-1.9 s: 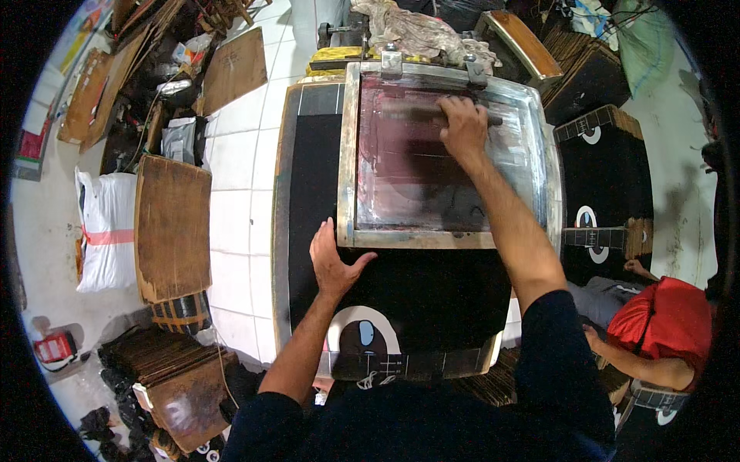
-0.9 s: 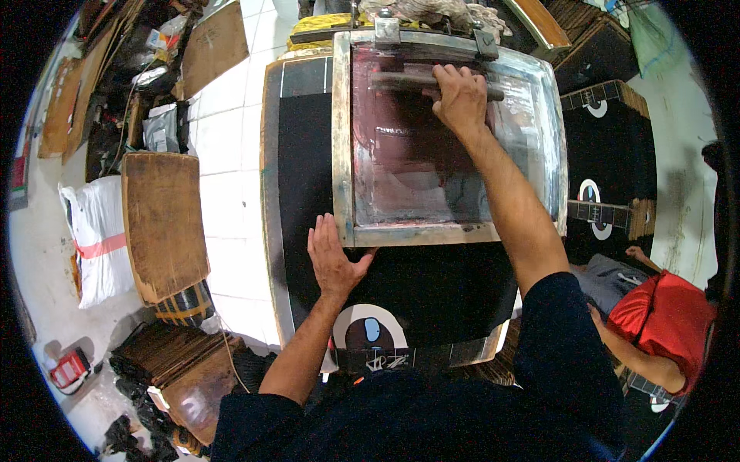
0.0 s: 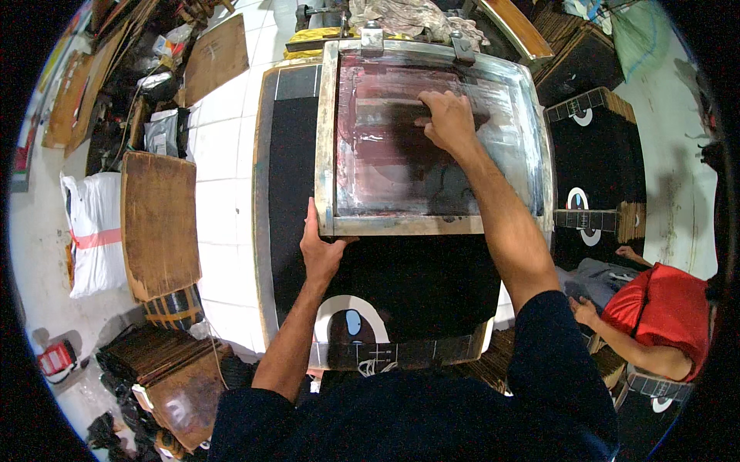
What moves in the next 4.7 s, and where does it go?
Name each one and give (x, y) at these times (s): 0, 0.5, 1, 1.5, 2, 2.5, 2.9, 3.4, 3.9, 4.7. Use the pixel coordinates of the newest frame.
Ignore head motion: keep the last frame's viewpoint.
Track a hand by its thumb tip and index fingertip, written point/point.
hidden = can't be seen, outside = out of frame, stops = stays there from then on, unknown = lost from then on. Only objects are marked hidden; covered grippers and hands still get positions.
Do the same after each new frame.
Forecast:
wooden squeegee: (423, 113) (414, 67) (424, 145) (488, 4) outside hidden hidden outside outside hidden
hinged screen printing frame: (432, 139) (430, 138) (435, 138) (460, 85) (472, 1) outside outside outside outside outside
board with black eye-print fabric: hidden hidden hidden hidden hidden (305, 245) (294, 239) (206, 222) (317, 222) (392, 198)
left hand: (356, 234)/(309, 196) (352, 237)/(310, 197) (354, 233)/(313, 190) (292, 152)/(235, 112) (299, 324)/(299, 321) (297, 328)/(296, 323) (276, 321)/(273, 315) (180, 271)/(180, 276) (422, 377)/(426, 340) (269, 281)/(281, 291)
right hand: (423, 121)/(419, 99) (406, 77)/(408, 57) (431, 155)/(424, 139) (522, 38)/(516, 1) outside unknown

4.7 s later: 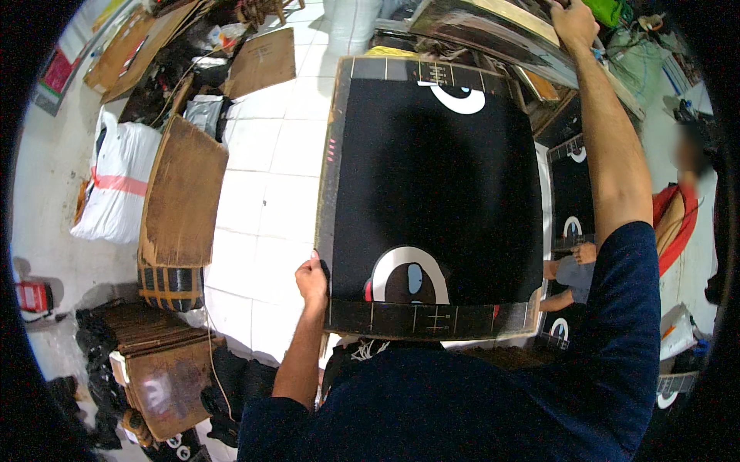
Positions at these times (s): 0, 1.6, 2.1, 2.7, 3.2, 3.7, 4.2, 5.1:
wooden squeegee: hidden hidden hidden hidden (471, 118) (464, 132) (461, 108) (468, 130)
hinged screen printing frame: (509, 32) hidden hidden (499, 140) (470, 145) (467, 144) (464, 143) (470, 142)
board with black eye-print fabric: (430, 196) (424, 213) (421, 212) (434, 213) stops
left hand: (311, 252)/(318, 266) (323, 277)/(299, 272) (327, 271)/(295, 267) (390, 107)/(412, 111) (415, 209)/(380, 175) (414, 216)/(381, 178) (415, 214)/(383, 177) (415, 208)/(379, 171)

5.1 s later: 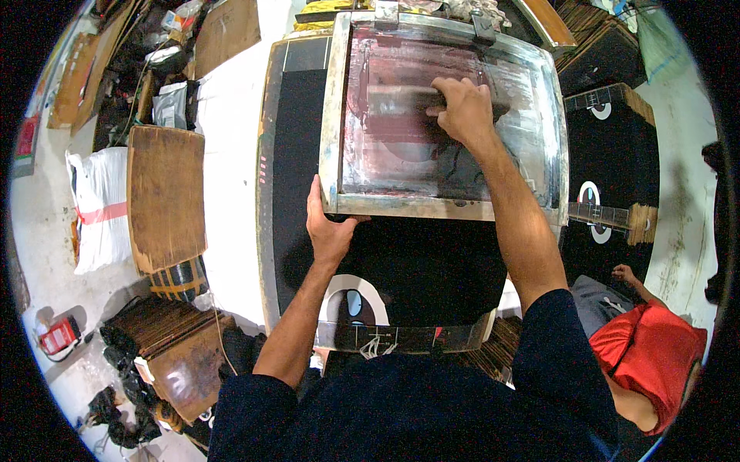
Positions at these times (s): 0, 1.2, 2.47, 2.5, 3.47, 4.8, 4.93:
wooden squeegee: (439, 98) (498, 30) hidden hidden hidden hidden hidden
hinged screen printing frame: (442, 118) (456, 93) outside outside outside (547, 7) (549, 17)
board with black eye-print fabric: hidden hidden (308, 234) (305, 236) (254, 246) (396, 200) (412, 205)
left hand: (366, 214)/(315, 175) (341, 149)/(256, 93) (288, 316)/(287, 306) (285, 315)/(282, 305) (304, 376)/(302, 376) (254, 280)/(266, 296) (272, 270)/(282, 284)
right hand: (434, 107)/(435, 83) (520, 60)/(530, 31) unknown

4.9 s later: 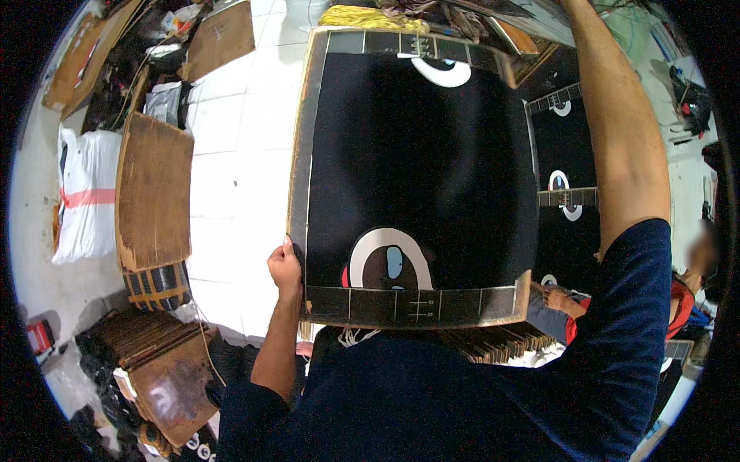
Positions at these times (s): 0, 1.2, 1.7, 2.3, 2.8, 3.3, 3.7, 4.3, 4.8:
wooden squeegee: hidden hidden hidden hidden (445, 70) (435, 74) (437, 44) (439, 103) (447, 87)
hinged screen printing frame: (526, 14) hidden hidden (480, 111) (448, 102) stops
board with black eye-print fabric: (416, 173) (398, 177) (398, 182) (409, 178) stops
left hand: (285, 237)/(295, 254) (302, 255)/(270, 248) (299, 251)/(268, 248) (346, 77)/(379, 76) (384, 178)/(347, 142) (384, 182)/(349, 144) (383, 183)/(350, 145) (386, 177)/(350, 140) (383, 172)/(346, 140)

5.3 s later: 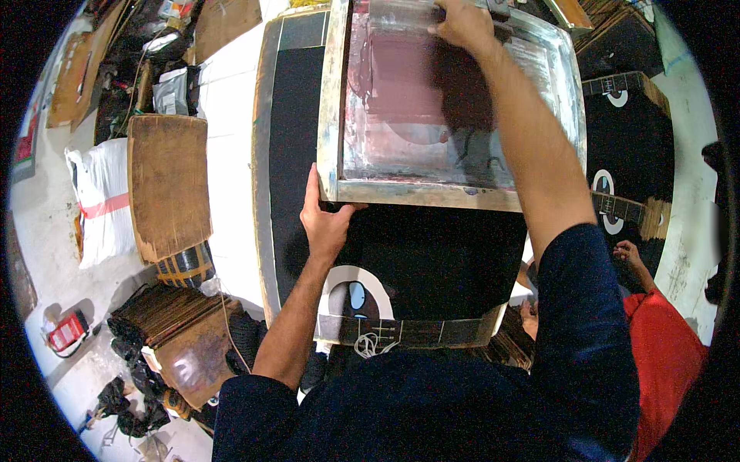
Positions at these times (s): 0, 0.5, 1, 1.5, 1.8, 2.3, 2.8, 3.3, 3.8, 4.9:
wooden squeegee: (445, 16) (457, 121) hidden hidden hidden hidden hidden hidden hidden hidden
hinged screen printing frame: (451, 98) (462, 105) (531, 8) outside outside outside outside outside outside outside
board with black eye-print fabric: hidden hidden hidden (313, 211) (323, 216) (310, 221) (223, 192) (263, 217) (329, 174) (407, 189)
left hand: (359, 200)/(315, 162) (361, 196)/(310, 155) (234, 140)/(170, 122) (310, 290)/(312, 289) (314, 290)/(310, 287) (279, 303)/(279, 299) (188, 221)/(186, 221) (367, 371)/(369, 364) (440, 300)/(434, 276) (277, 264)/(283, 274)
right hand: (436, 29)/(440, 12) (459, 130)/(453, 109) unknown

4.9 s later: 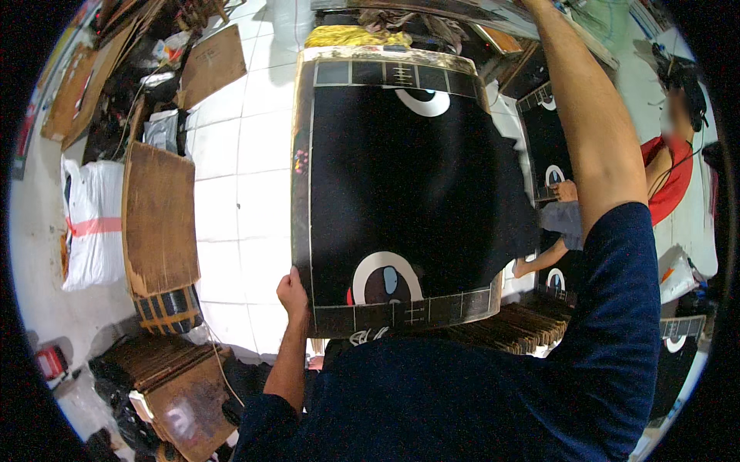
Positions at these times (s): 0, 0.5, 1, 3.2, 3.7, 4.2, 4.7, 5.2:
wooden squeegee: hidden hidden hidden hidden (431, 107) (419, 74) (419, 65) (425, 116)
hinged screen printing frame: (497, 16) (531, 25) hidden (560, 118) (436, 111) (426, 113) (427, 114) (432, 113)
board with black eye-print fabric: (402, 194) (388, 195) (389, 186) (402, 193) stops
left hand: (294, 268)/(298, 281) (308, 278)/(291, 277) (304, 262)/(279, 262) (327, 68)/(357, 71) (366, 179)/(332, 171) (381, 196)/(342, 163) (381, 195)/(342, 163) (382, 189)/(340, 157)

